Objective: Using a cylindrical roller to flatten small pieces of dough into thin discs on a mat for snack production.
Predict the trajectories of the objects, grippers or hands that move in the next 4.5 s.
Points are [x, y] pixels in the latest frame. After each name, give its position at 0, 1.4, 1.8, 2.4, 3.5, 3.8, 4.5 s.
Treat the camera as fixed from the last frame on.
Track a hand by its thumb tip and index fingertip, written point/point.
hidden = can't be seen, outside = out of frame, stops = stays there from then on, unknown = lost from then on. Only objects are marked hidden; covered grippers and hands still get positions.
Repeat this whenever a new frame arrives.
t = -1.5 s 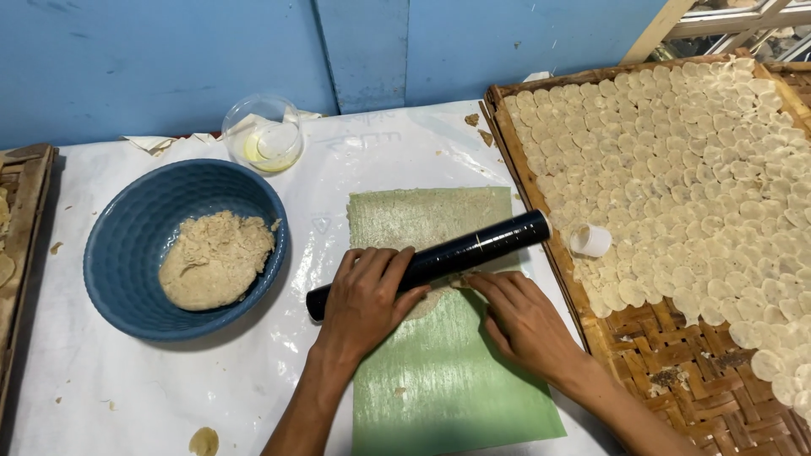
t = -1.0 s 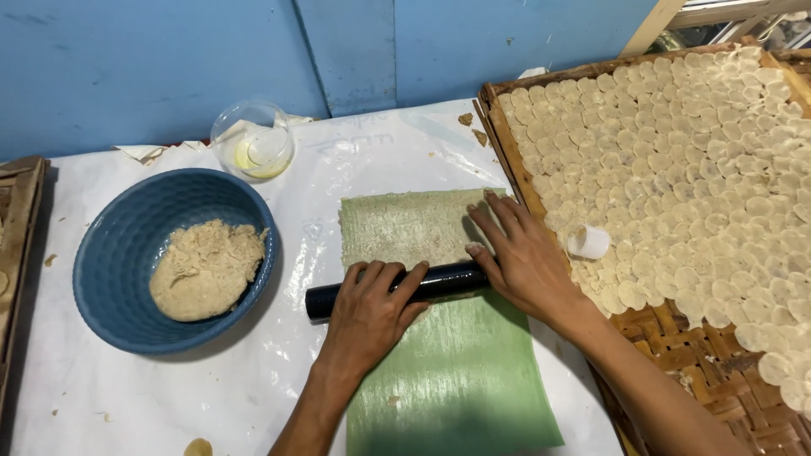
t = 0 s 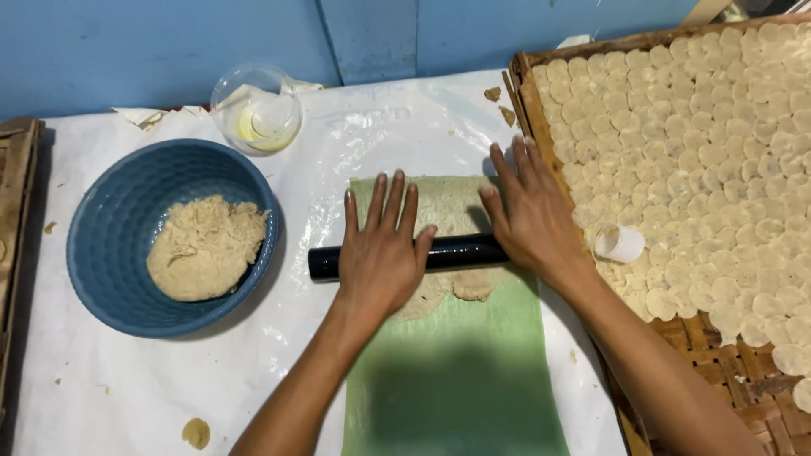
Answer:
black cylindrical roller: [433, 253] [439, 306] [441, 306] [443, 328] [442, 332] [444, 355] [445, 358]
thin flattened dough sheet: [437, 222] [438, 243] stops
left hand: [435, 227]/[412, 191] [447, 315]/[417, 262] [419, 308]/[436, 283] [420, 355]/[441, 312] [438, 343]/[441, 305] [427, 370]/[440, 324] [456, 396]/[437, 335]
right hand: [484, 191]/[493, 148] [490, 287]/[502, 236] [510, 288]/[517, 237] [497, 317]/[510, 264] [517, 329]/[527, 274] [503, 350]/[510, 293] [504, 363]/[518, 303]

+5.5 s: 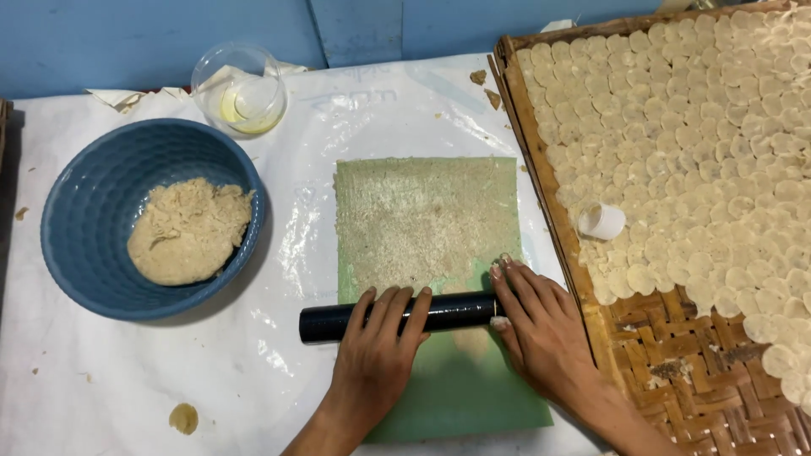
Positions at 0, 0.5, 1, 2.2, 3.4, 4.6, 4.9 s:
black cylindrical roller: [433, 313] [429, 279] [429, 309] [431, 250] [435, 336] [428, 280] [430, 281]
left hand: [427, 332]/[425, 289] [438, 260]/[413, 211] [425, 324]/[423, 285] [442, 241]/[408, 192] [431, 358]/[422, 316] [436, 312]/[410, 262] [425, 237]/[391, 196]
right hand: [495, 318]/[496, 268] [485, 245]/[487, 202] [496, 316]/[497, 261] [486, 218]/[478, 179] [519, 349]/[525, 303] [477, 280]/[485, 226] [477, 223]/[494, 178]

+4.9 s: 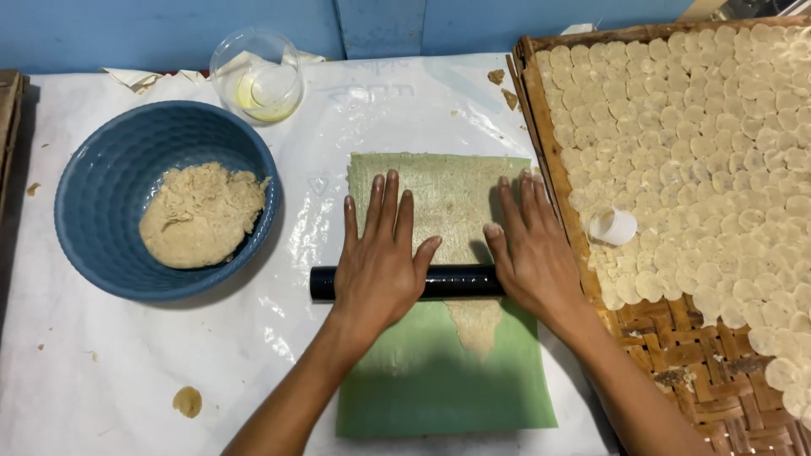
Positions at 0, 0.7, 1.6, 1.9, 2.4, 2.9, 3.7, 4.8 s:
black cylindrical roller: [438, 281] [430, 305] [426, 228] [434, 259] [441, 300] [439, 240] [439, 272] [345, 281]
green rectangular mat: [444, 289] [436, 283] [419, 228] stops
thin flattened dough sheet: [441, 225] [427, 220] [416, 167] [410, 167] [412, 173] [418, 175] [407, 170] [416, 180]
left hand: [436, 237]/[403, 195] [394, 309]/[410, 277] [426, 202]/[394, 165] [434, 281]/[407, 231] [426, 321]/[416, 280] [425, 254]/[416, 213] [429, 321]/[412, 266] [335, 323]/[348, 311]
right hand: [488, 226]/[506, 180] [482, 425]/[478, 348] [464, 196]/[473, 149] [483, 279]/[489, 220] [523, 320]/[527, 276] [456, 202]/[465, 165] [462, 283]/[472, 220] [457, 302]/[455, 288]

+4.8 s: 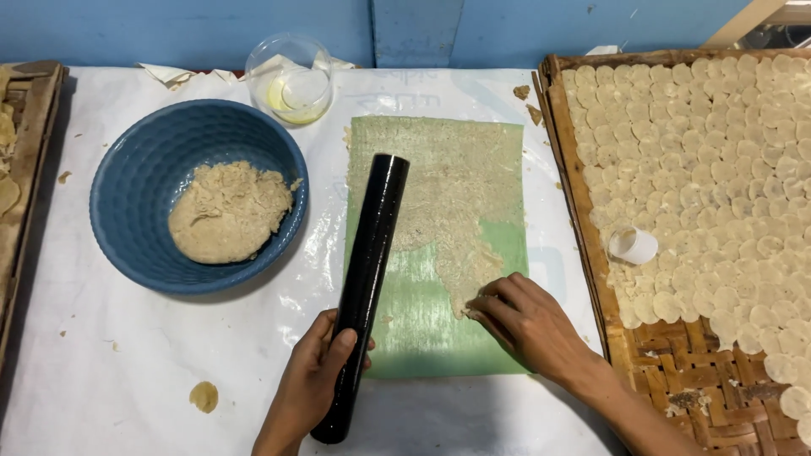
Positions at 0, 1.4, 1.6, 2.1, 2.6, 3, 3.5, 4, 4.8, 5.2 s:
black cylindrical roller: [362, 291] [414, 265] [414, 289] [439, 237] [437, 238] [458, 279] [450, 240] [450, 259] [460, 330] [399, 232]
green rectangular mat: [438, 243] [438, 243] [438, 243] [426, 254] [426, 253] [426, 246] [431, 254] [423, 245] stops
thin flattened dough sheet: [444, 196] [439, 191] [439, 191] [437, 184] [439, 175] [435, 185] [436, 193] [436, 183] [413, 177] [413, 177]
left hand: [350, 333]/[362, 321] [383, 321]/[366, 281] [395, 322]/[387, 275] [435, 249]/[410, 202] [442, 257]/[413, 203] [451, 333]/[444, 291] [425, 262]/[423, 227] [447, 262]/[419, 211] [441, 350]/[440, 307] [389, 256]/[377, 219]
right hand: [473, 320]/[470, 307] [534, 139]/[527, 115] [526, 134]/[518, 119] [475, 192]/[473, 158] [484, 204]/[489, 154] [516, 293]/[520, 237] [492, 177]/[501, 138] [501, 242]/[504, 196] [483, 413]/[484, 373] [497, 390]/[491, 360]

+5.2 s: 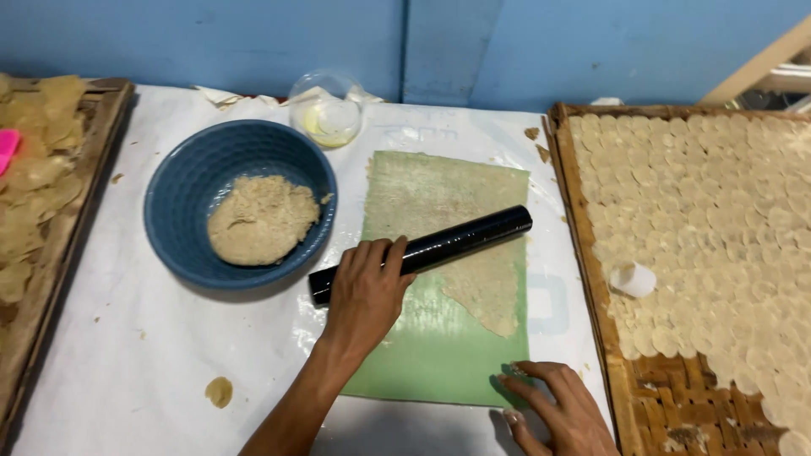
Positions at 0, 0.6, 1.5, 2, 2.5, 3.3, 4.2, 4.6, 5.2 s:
black cylindrical roller: [422, 253] [425, 253] [417, 244] [416, 243] [411, 241] [413, 243] [418, 249] [451, 263] [488, 281]
blue plastic bowl with dough: [241, 204] [241, 204] [274, 210] [271, 209] [292, 188] stops
small pinch of dough: hidden hidden hidden hidden hidden [531, 261] [528, 284] [523, 289] [518, 292]
left hand: [411, 275]/[403, 239] [412, 272]/[401, 251] [408, 258]/[393, 231] [405, 258]/[389, 237] [405, 258]/[392, 235] [411, 259]/[398, 229] [409, 270]/[399, 237] [434, 288]/[426, 251] [474, 299]/[491, 264]
right hand: [507, 414]/[503, 384] [293, 215]/[279, 183] [277, 213]/[265, 191] [268, 191]/[242, 171] [269, 168]/[267, 169] [532, 281]/[545, 252] [542, 288]/[542, 286] [537, 308]/[551, 288] [538, 332]/[541, 304]

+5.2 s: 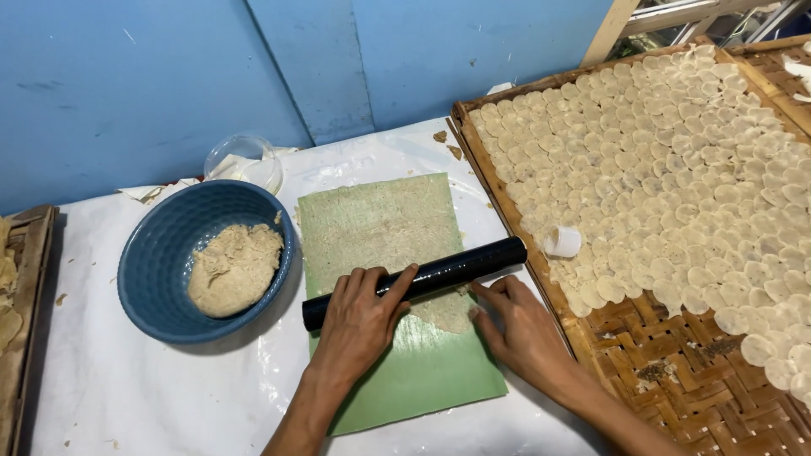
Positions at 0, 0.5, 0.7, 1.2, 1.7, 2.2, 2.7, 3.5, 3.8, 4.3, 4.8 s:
black cylindrical roller: [416, 281] [404, 273] [396, 263] [391, 251] [386, 228] [385, 264] [376, 245] [392, 259] [391, 264] [389, 270] [395, 270]
thin flattened dough sheet: [387, 238] [383, 232] [391, 224] [388, 215] [388, 248] [369, 226] [392, 256] [372, 225] [371, 219] [383, 222] [370, 228]
left hand: [408, 302]/[414, 264] [397, 290]/[399, 257] [395, 264]/[384, 230] [391, 231]/[371, 202] [372, 185]/[343, 159] [394, 280]/[377, 246] [378, 242]/[345, 217] [387, 278]/[389, 238] [396, 276]/[388, 237] [398, 282]/[382, 235] [416, 285]/[418, 248]
right hand: [477, 313]/[475, 286] [451, 231]/[445, 204] [441, 210]/[441, 185] [432, 185]/[438, 153] [424, 135]/[433, 107] [430, 188]/[436, 154] [355, 187]/[359, 149] [432, 187]/[431, 155] [431, 210]/[432, 180] [432, 227]/[441, 188] [455, 213]/[458, 181]

